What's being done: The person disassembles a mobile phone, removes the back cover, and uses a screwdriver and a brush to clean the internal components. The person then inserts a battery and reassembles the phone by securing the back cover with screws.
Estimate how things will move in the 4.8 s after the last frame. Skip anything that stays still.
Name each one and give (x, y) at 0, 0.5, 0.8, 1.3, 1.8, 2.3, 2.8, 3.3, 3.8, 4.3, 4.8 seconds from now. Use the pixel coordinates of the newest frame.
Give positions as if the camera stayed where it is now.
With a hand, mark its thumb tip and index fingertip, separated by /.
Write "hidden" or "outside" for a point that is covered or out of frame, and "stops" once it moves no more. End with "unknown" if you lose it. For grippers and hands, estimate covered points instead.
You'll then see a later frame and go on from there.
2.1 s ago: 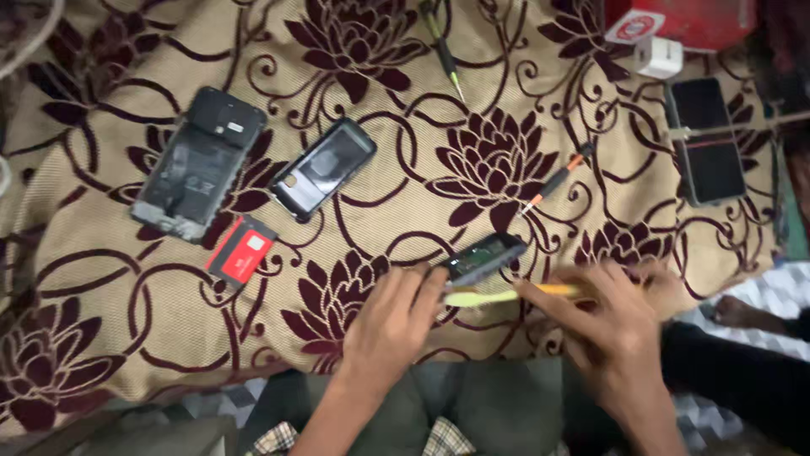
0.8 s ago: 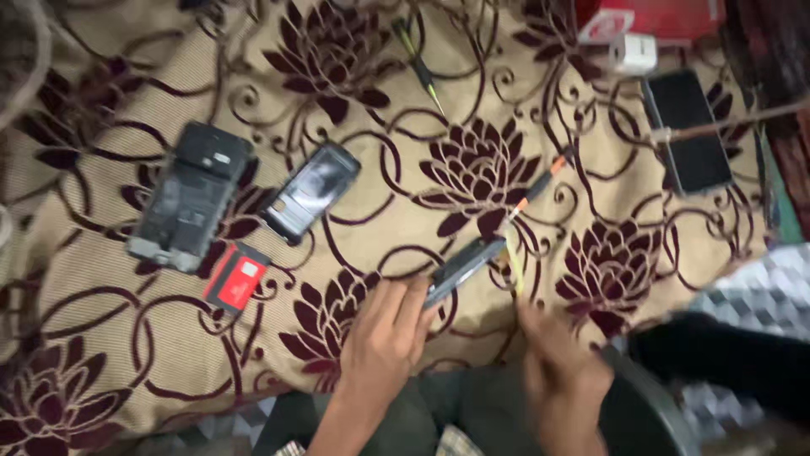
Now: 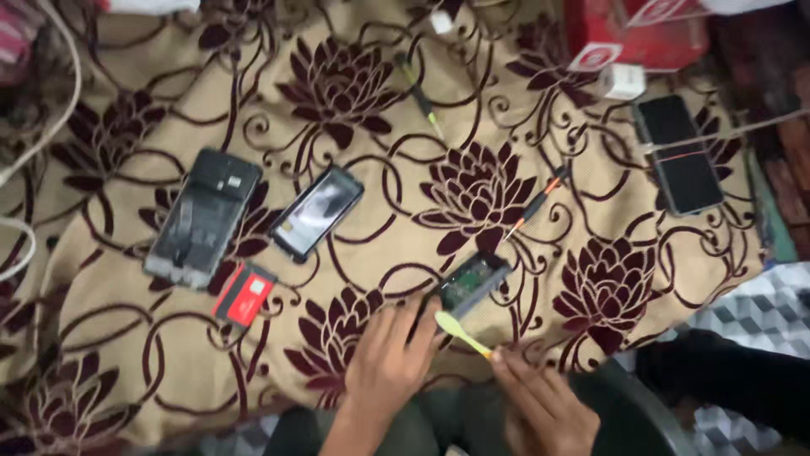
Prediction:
small black phone with exposed green circuit board: (467, 286) (465, 280) (464, 286) (458, 279) (404, 312) (416, 311) (420, 313) (423, 322) (411, 312) (395, 304) (383, 307)
yellow-green toothbrush: (496, 358) (492, 326) (520, 312) (462, 341) (451, 332) (451, 283) (442, 300) (449, 301) (476, 317) (485, 357) (472, 361)
left hand: (445, 324)/(433, 291) (447, 312)/(419, 271) (445, 319)/(424, 282) (429, 312)/(390, 266) (386, 308)/(363, 260) (410, 303)/(356, 268) (416, 302)/(358, 266) (426, 301)/(369, 260) (383, 277)/(368, 260) (365, 271)/(354, 263) (351, 276)/(345, 264)
right hand: (518, 365)/(503, 332) (528, 348)/(508, 318) (523, 331)/(519, 331) (496, 349)/(475, 330) (468, 372)/(458, 344) (484, 319)/(454, 290) (496, 333)/(454, 301) (477, 304)/(440, 284) (502, 343)/(488, 315) (504, 379)/(501, 360) (483, 387)/(484, 371)

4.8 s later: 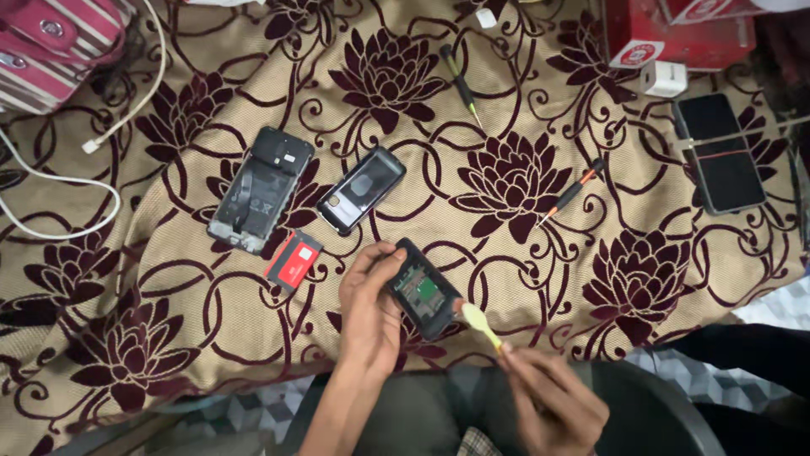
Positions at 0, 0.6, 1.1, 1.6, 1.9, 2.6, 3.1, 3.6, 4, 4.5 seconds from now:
small black phone with exposed green circuit board: (421, 290) (501, 332) (473, 274) (450, 256) (445, 253) (446, 251) (446, 254) (448, 256) (446, 255) (453, 256)
yellow-green toothbrush: (502, 348) (568, 368) (553, 325) (513, 296) (514, 298) (511, 314) (508, 317) (507, 315) (508, 310) (500, 316)
left hand: (395, 259)/(390, 249) (475, 297)/(483, 297) (460, 288)/(501, 259) (432, 281)/(463, 238) (426, 280)/(455, 235) (426, 277)/(456, 234) (424, 271)/(460, 234) (428, 276)/(458, 238) stops
right hand: (512, 375)/(513, 357) (501, 375)/(549, 320) (546, 332)/(549, 300) (513, 315)/(519, 295) (512, 311)/(518, 291) (514, 321)/(520, 303) (512, 324)/(517, 305) (512, 325)/(518, 302) (514, 325)/(518, 304) (505, 328)/(507, 307)

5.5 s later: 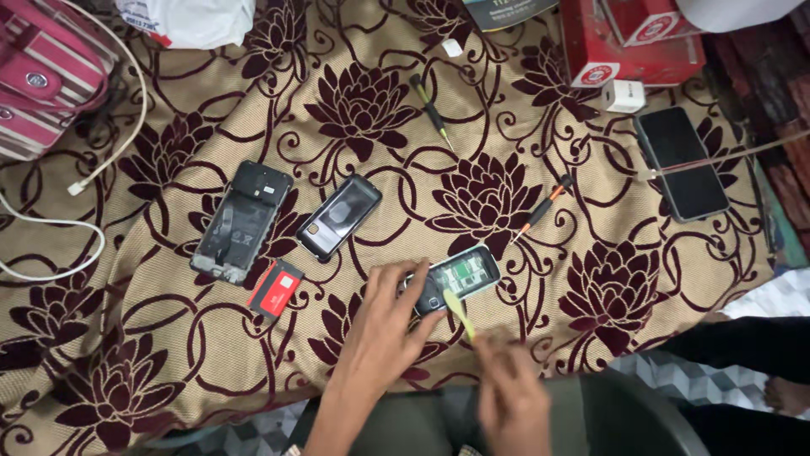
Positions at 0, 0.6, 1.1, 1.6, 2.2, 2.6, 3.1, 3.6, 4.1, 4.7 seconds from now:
small black phone with exposed green circuit board: (452, 279) (454, 280) (452, 277) (462, 300) (452, 290) (456, 287) (460, 287) (470, 292) (469, 297) (460, 302)
yellow-green toothbrush: (475, 341) (508, 327) (505, 319) (512, 298) (500, 311) (718, 197) (696, 134) (527, 322) (500, 327) (512, 279)
left hand: (445, 314)/(424, 262) (440, 319)/(422, 282) (434, 314)/(421, 280) (440, 316)/(437, 285) (454, 306)/(454, 293) (458, 307)/(466, 282) (465, 309)/(473, 283) (452, 318)/(454, 299) (452, 321)/(455, 302) (460, 346)/(450, 292)
right hand: (494, 365)/(485, 333) (512, 361)/(503, 320) (517, 355)/(512, 319) (492, 313)/(492, 296) (490, 305)/(478, 289) (656, 190)/(674, 195) (642, 172)/(695, 131) (505, 324)/(504, 296) (479, 319)/(468, 302) (490, 308)/(521, 258)

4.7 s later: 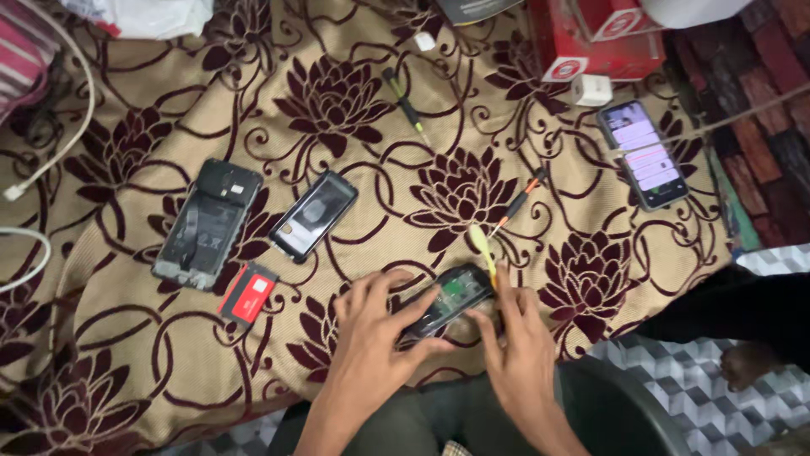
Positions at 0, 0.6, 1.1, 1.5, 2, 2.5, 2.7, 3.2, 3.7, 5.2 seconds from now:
small black phone with exposed green circuit board: (444, 304) (431, 295) (428, 293) (445, 293) (444, 296) (444, 296) (444, 295) (438, 290) (416, 302) (475, 309)
yellow-green toothbrush: (495, 279) (448, 336) (493, 333) (510, 317) (487, 301) (495, 284) (511, 264) (513, 311) (495, 298) (470, 343)
red and black phone battery: (248, 295) (248, 295) (248, 295) (248, 295) (248, 295) (248, 295) (248, 295) (248, 295) (248, 295) (398, 346)
left hand: (446, 349)/(434, 294) (420, 323)/(385, 252) (420, 323)/(415, 288) (428, 324)/(411, 277) (425, 323)/(411, 279) (427, 326)/(411, 281) (424, 328)/(408, 282) (423, 323)/(404, 279) (418, 333)/(394, 281) (356, 331)/(393, 290)
right hand: (474, 308)/(503, 257) (479, 354)/(450, 327) (516, 346)/(499, 328) (532, 343)/(509, 319) (525, 303)/(493, 293) (551, 281)/(504, 276) (537, 268)/(509, 271) (532, 342)/(516, 319) (515, 329)/(510, 304) (485, 362)/(479, 345)

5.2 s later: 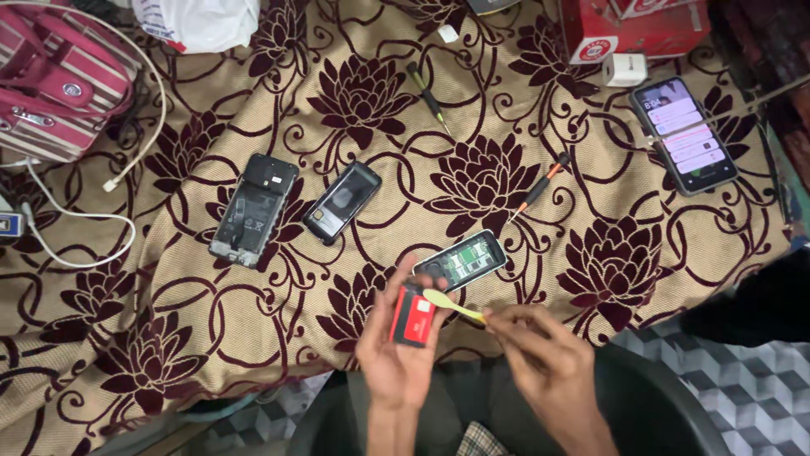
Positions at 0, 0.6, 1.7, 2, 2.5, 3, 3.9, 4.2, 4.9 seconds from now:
yellow-green toothbrush: (485, 319) (466, 373) (518, 313) (503, 364) (503, 359) (536, 306) (580, 294) (560, 300) (501, 362)
red and black phone battery: (414, 317) (437, 326) (444, 306) (445, 301) (464, 307) (446, 318) (482, 340) (468, 323) (459, 332)
left hand: (374, 299)/(412, 265) (345, 305)/(450, 280) (367, 279)/(443, 266) (371, 263)/(432, 259) (372, 273)/(476, 256) (427, 370)/(429, 219) (439, 346)/(467, 237) (372, 303)/(466, 259) (375, 283)/(461, 270)
right hand: (498, 339)/(492, 321) (480, 370)/(471, 355) (548, 358)/(527, 332) (545, 392)/(515, 357) (554, 379)/(516, 353) (572, 359)/(549, 321) (515, 340)/(525, 299) (497, 327)/(507, 300) (536, 378)/(514, 361)

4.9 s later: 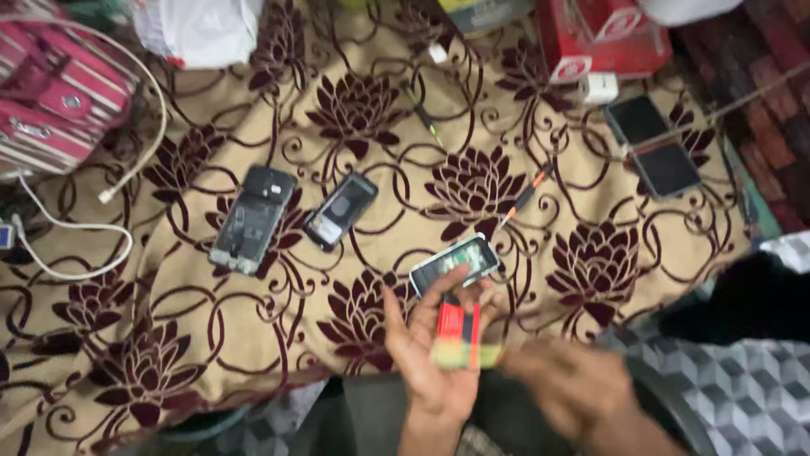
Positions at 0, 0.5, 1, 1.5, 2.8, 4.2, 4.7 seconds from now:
yellow-green toothbrush: (501, 357) (504, 370) (498, 330) (490, 383) (553, 291) (548, 181) (548, 181)
red and black phone battery: (458, 332) (443, 329) (437, 325) (446, 325) (429, 295) (495, 278) (497, 295)
left hand: (376, 285)/(460, 269) (361, 281)/(439, 282) (363, 305)/(430, 241) (385, 330)/(389, 231) (404, 282)/(401, 259) (464, 307)/(467, 281) (474, 322)/(491, 265)
right hand: (535, 372)/(514, 355) (545, 376)/(515, 368) (521, 345)/(514, 320) (497, 380)/(491, 358) (565, 309)/(563, 290) (514, 284)/(508, 256) (500, 319)/(495, 293)

